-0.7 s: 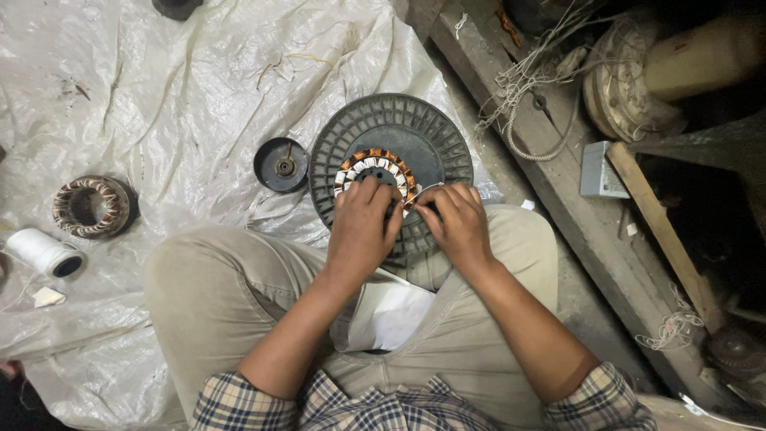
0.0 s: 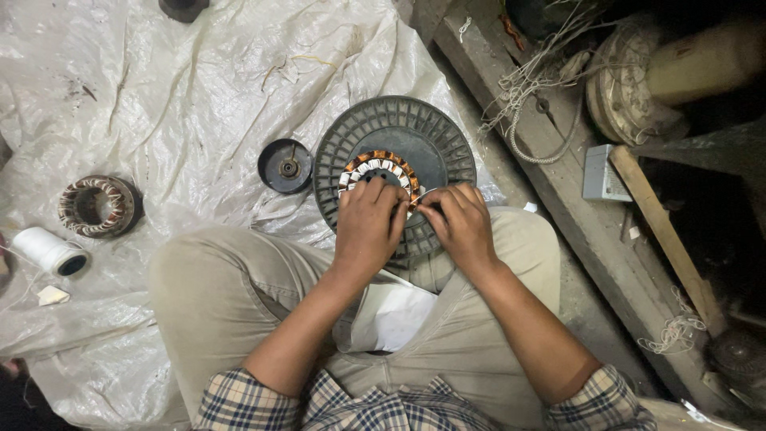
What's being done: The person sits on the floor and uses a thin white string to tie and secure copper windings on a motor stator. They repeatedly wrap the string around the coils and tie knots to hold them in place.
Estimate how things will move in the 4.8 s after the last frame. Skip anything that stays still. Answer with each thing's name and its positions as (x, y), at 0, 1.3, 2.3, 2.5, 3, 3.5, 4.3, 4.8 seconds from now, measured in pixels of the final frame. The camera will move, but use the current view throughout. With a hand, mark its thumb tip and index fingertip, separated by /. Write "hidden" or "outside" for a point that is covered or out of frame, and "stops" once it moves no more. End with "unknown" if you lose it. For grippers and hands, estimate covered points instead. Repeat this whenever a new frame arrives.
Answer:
thin white string: (423, 196) (412, 201) (409, 200) (408, 199) (404, 198) (406, 191) (422, 203) (418, 204)
left hand: (406, 205)/(401, 199) (354, 195)/(358, 188) (386, 183)/(375, 178) (386, 183)/(379, 178) (380, 186)/(368, 168) (384, 188)/(360, 187) (391, 188)/(382, 181) (397, 197)/(392, 188)
right hand: (421, 209)/(429, 202) (420, 202)/(418, 195) (418, 206)/(417, 196) (418, 200)/(419, 192) (417, 194)/(418, 184) (419, 192)/(417, 185) (440, 185)/(438, 182) (443, 193)/(440, 193)

